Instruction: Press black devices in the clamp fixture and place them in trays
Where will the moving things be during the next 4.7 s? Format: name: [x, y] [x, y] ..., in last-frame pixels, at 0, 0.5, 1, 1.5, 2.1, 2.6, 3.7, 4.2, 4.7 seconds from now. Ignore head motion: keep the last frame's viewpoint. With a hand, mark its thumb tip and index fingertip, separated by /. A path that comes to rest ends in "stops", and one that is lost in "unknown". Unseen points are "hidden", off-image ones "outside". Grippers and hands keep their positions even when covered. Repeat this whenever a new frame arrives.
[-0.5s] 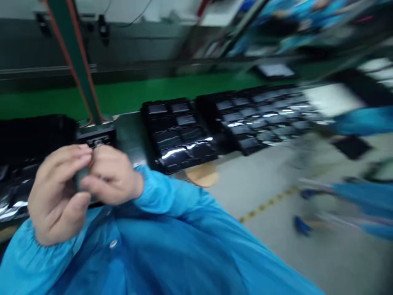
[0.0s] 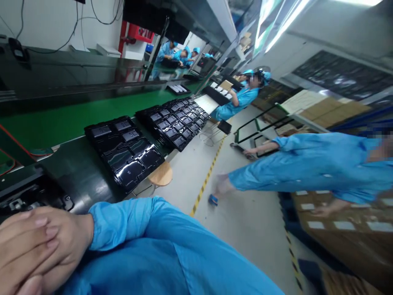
black rectangular device: hidden [59, 231] [53, 226] [52, 227] [49, 238] [62, 247] [103, 148] stops
right hand: [19, 278]/[30, 271] outside [62, 178]/[61, 183] [71, 220]/[72, 222] [66, 224]/[68, 217] [64, 232]/[67, 222] [113, 142]/[115, 145] [117, 149]/[119, 147] [102, 191]/[101, 190]

